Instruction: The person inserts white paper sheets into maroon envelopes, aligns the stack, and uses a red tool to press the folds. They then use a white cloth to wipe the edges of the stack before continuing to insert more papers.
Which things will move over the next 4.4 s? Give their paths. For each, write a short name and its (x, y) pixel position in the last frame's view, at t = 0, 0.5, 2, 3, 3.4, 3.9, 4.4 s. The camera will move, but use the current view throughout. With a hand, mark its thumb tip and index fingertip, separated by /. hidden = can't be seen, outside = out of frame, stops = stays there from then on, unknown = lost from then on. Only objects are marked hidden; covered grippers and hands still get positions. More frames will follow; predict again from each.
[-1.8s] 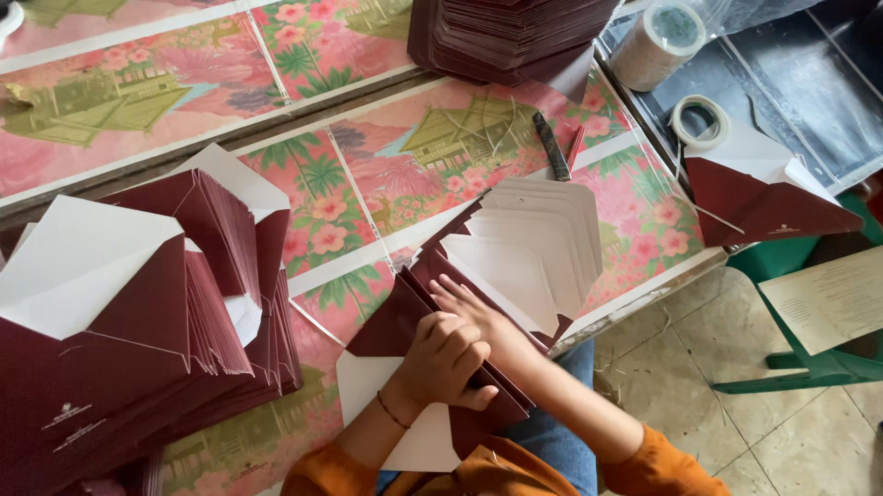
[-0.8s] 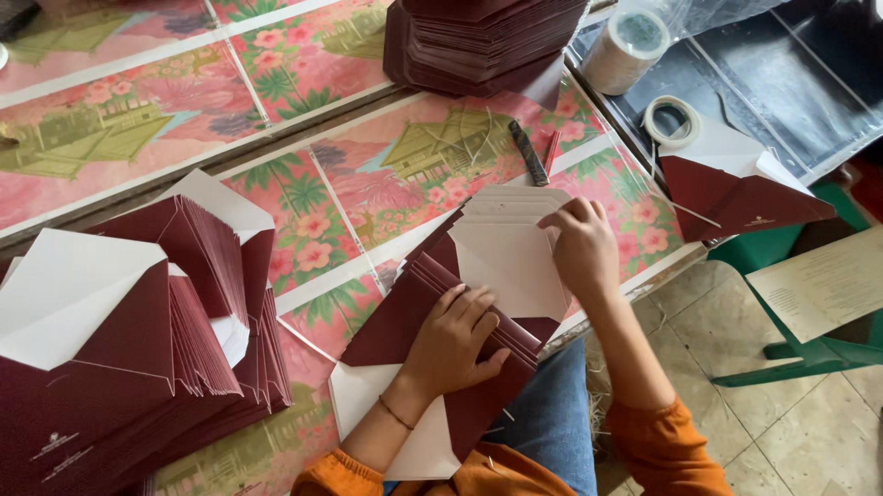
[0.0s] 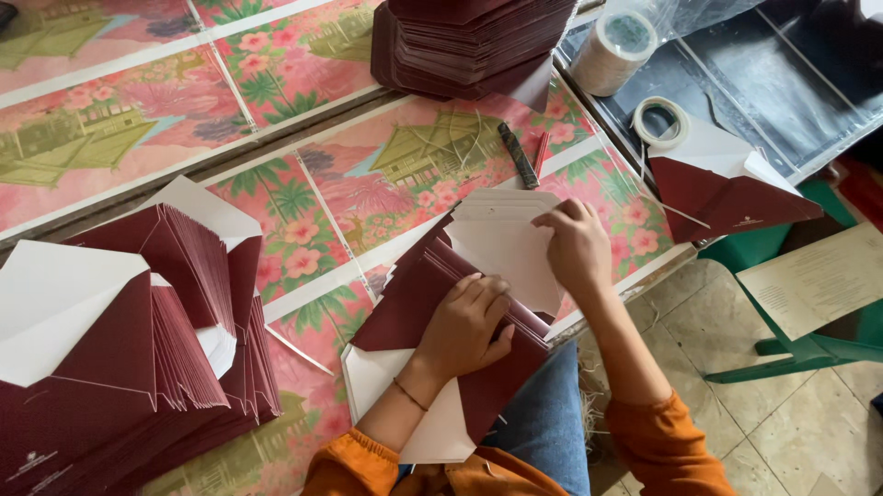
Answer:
stack of folded maroon envelopes: (462, 317) (460, 312) (463, 307) (470, 296) (462, 294) (461, 301) (456, 330)
left hand: (518, 335)/(509, 310) (522, 336)/(509, 313) (526, 320)/(523, 294) (537, 308)/(533, 283) (528, 308)/(528, 278) (539, 297)/(537, 274) (538, 335)/(540, 315)
right hand: (554, 240)/(536, 237) (521, 250)/(509, 238) (515, 249)/(504, 226) (514, 235)/(484, 216) (490, 247)/(470, 224) (508, 238)/(486, 219) (493, 262)/(484, 249)

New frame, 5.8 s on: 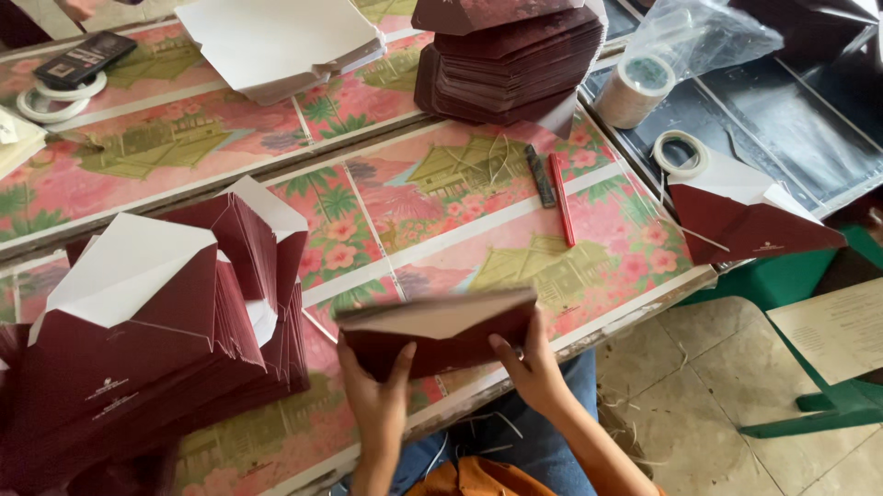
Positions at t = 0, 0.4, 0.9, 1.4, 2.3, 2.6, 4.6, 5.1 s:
stack of folded maroon envelopes: (439, 333) (439, 344) (449, 341) (445, 315) (404, 420) (4, 259) (137, 274) (137, 274)
stack of unfolded maroon and white envelope blanks: (513, 30) (513, 30) (513, 30) (513, 30) (513, 30) (513, 30) outside (431, 300)
dark metal cutter: (539, 175) (539, 175) (539, 175) (539, 175) (539, 175) (537, 169) hidden (622, 193)
left hand: (412, 355)/(356, 318) (381, 369)/(347, 347) (378, 369)/(376, 363) (401, 388)/(382, 382) (382, 423)/(352, 401) outside (249, 397)/(259, 372) (347, 311)/(383, 304)
right hand: (498, 345)/(520, 302) (479, 366)/(514, 326) (494, 364)/(512, 348) (494, 377)/(507, 330) (507, 397)/(474, 315) (508, 193)/(541, 148) outside (481, 364)/(479, 359)

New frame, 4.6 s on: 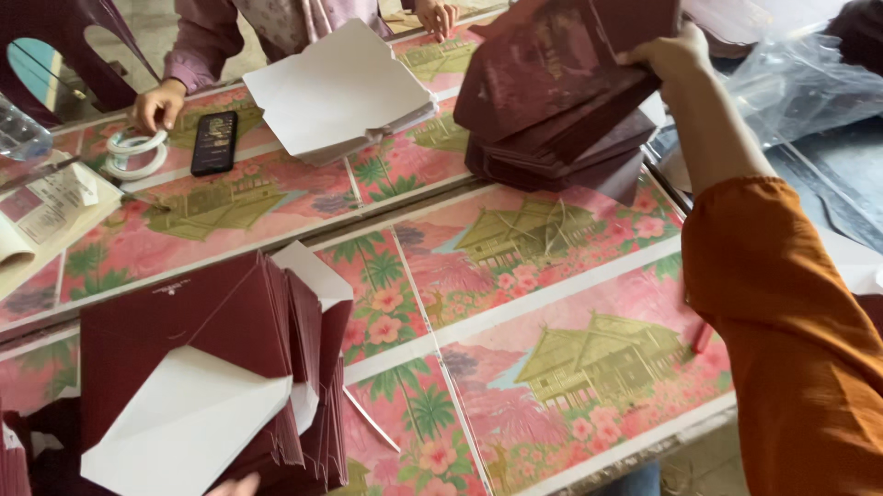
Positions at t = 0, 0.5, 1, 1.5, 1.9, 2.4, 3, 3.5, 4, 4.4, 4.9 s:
stack of unfolded maroon and white envelope blanks: (566, 69) (490, 452) outside outside outside outside outside hidden outside outside outside
left hand: outside/(295, 467) (390, 411)/(428, 398) outside/(440, 425) outside/(371, 478) (474, 475)/(451, 354) outside/(414, 364) (463, 430)/(426, 335) (496, 411)/(429, 305) outside/(408, 367) outside/(395, 353) (482, 459)/(409, 350)
right hand: (606, 63)/(646, 34) (540, 492)/(536, 482) (593, 465)/(600, 402) (564, 486)/(575, 419) (529, 483)/(492, 337) outside/(487, 373) (488, 457)/(482, 326) (589, 423)/(596, 295) (587, 482)/(594, 365) outside/(451, 393) (559, 454)/(545, 342)

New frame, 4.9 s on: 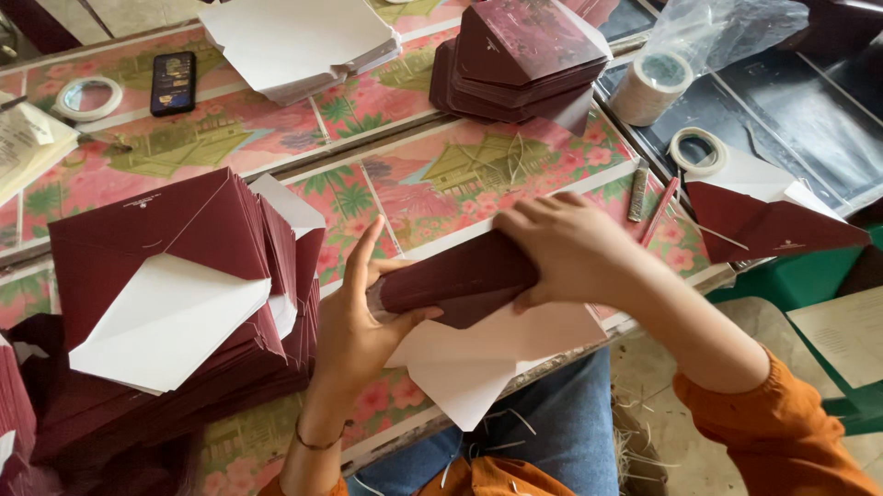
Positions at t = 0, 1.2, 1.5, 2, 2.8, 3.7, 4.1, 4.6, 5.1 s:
stack of unfolded maroon and white envelope blanks: (469, 296) (484, 316) (447, 301) (470, 293) (484, 320) (419, 187) (417, 190) (416, 193) (416, 199)
red pen-like tool: (660, 211) (660, 211) (660, 211) (660, 211) (660, 211) (660, 211) (660, 211) (674, 208) (432, 122)
left hand: (442, 319)/(375, 226) (452, 340)/(431, 297) (400, 320)/(384, 265) (477, 224)/(458, 223) (460, 248)/(447, 235) (419, 119)/(429, 70) (420, 181)/(403, 178) (458, 213)/(432, 173) (467, 208)/(435, 177)
right hand: (511, 328)/(499, 234) (448, 352)/(458, 289) (500, 320)/(545, 281) (498, 268)/(529, 234) (480, 360)/(488, 299) (403, 233)/(423, 185) (414, 231)/(421, 184) (667, 227)/(699, 225) (432, 131)/(431, 125)

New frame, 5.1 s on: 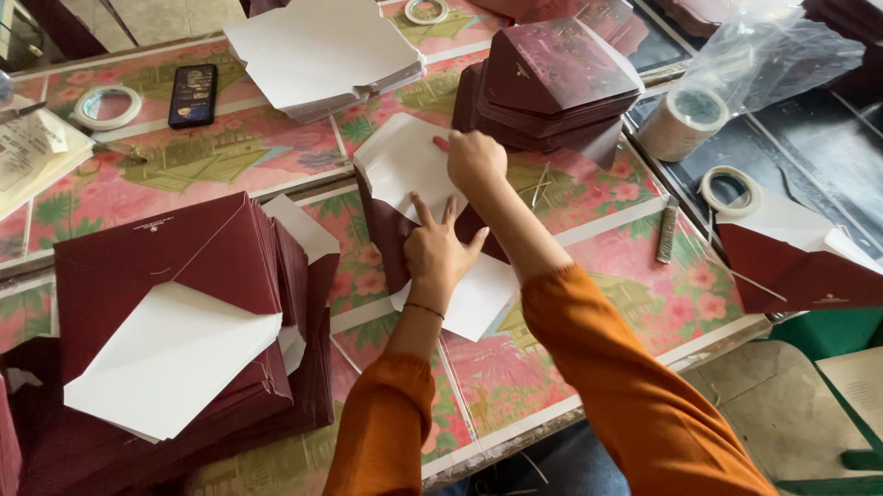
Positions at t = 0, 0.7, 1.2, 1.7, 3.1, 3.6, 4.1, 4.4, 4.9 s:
stack of unfolded maroon and white envelope blanks: (435, 227) (443, 251) (444, 260) (447, 268) (460, 297) (463, 291) (465, 300) (462, 302) (466, 310)
red pen-like tool: (458, 152) (483, 200) (469, 208) (426, 206) (452, 165) (433, 195) (443, 214) (456, 195) (475, 231)
left hand: (488, 240)/(455, 205) (500, 293)/(464, 252) (497, 312)/(465, 266) (505, 324)/(469, 283) (522, 354)/(490, 293) (529, 358)/(474, 282) (536, 381)/(486, 300) (537, 391)/(488, 309) (543, 405)/(493, 320)
right hand: (456, 159)/(455, 152) (483, 209)/(483, 190) (469, 224)/(467, 198) (440, 231)/(418, 198) (447, 176)/(445, 165) (427, 211)/(443, 200) (455, 221)/(432, 190) (468, 213)/(453, 206) (490, 258)/(469, 235)

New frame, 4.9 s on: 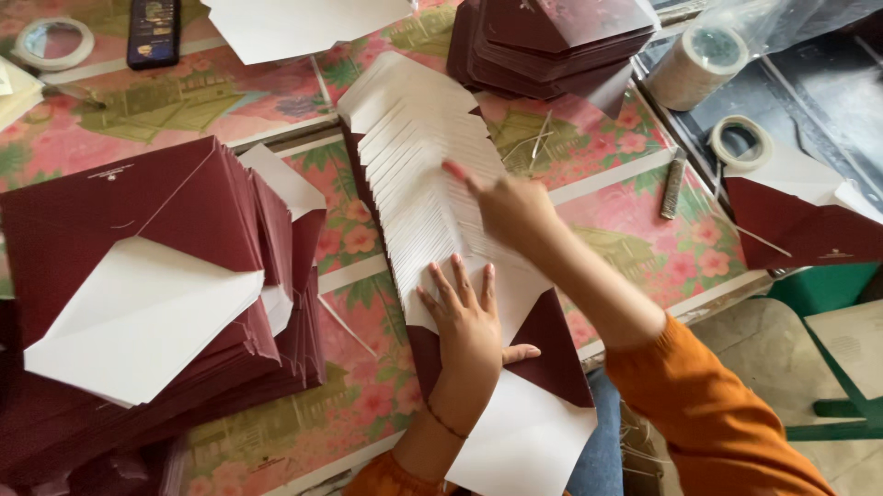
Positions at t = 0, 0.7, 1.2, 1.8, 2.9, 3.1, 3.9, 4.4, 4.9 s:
stack of unfolded maroon and white envelope blanks: (462, 269) (467, 280) (467, 286) (468, 296) (477, 312) (477, 318) (474, 308) (473, 316) (472, 320)
red pen-like tool: (472, 183) (528, 240) (532, 260) (541, 344) (472, 325) (511, 389) (530, 304) (438, 238) (454, 218)
left hand: (541, 363)/(490, 279) (549, 383)/(492, 295) (550, 402)/(495, 309) (548, 420)/(500, 330) (559, 450)/(521, 399) (556, 452)/(523, 400) (559, 450)/(537, 381) (562, 455)/(538, 384) (542, 431)/(533, 382)
right hand: (488, 213)/(464, 189) (556, 285)/(531, 252) (564, 313)/(534, 259) (560, 420)/(541, 347) (515, 367)/(460, 322) (563, 424)/(513, 383) (560, 352)/(532, 305) (471, 249)/(414, 237) (464, 243)/(450, 223)

